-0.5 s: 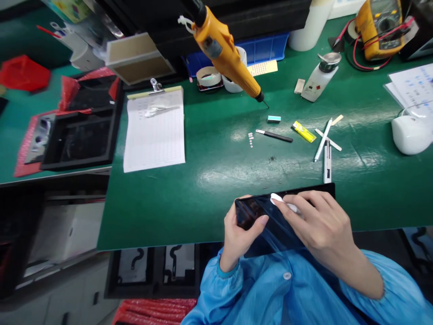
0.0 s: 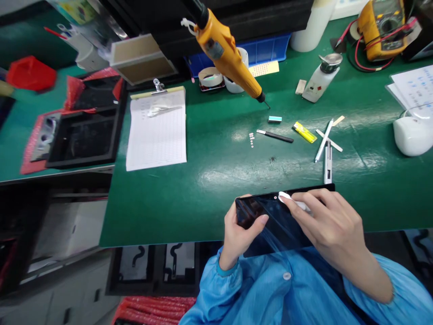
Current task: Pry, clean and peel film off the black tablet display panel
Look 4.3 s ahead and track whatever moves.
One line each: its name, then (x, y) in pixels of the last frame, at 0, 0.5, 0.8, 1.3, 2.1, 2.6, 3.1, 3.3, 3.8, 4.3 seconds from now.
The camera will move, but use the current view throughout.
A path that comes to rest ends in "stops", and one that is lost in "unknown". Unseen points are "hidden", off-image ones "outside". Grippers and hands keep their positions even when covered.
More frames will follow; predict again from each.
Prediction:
white cleaning cloth: (287, 198) (289, 197) (278, 199) (287, 198) (287, 197) (289, 199) (280, 196) (286, 200) (280, 199) (279, 200)

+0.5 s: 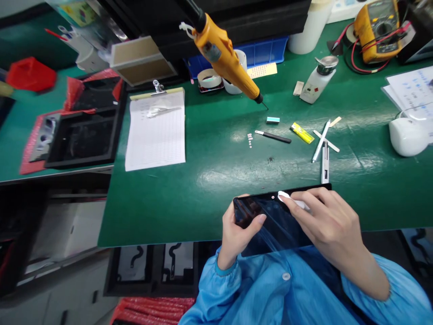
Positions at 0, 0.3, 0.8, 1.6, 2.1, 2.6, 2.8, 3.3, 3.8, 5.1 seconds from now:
white cleaning cloth: (286, 197) (276, 199) (284, 198) (285, 197) (287, 199) (278, 196) (283, 200) (277, 199) (276, 199) (285, 194)

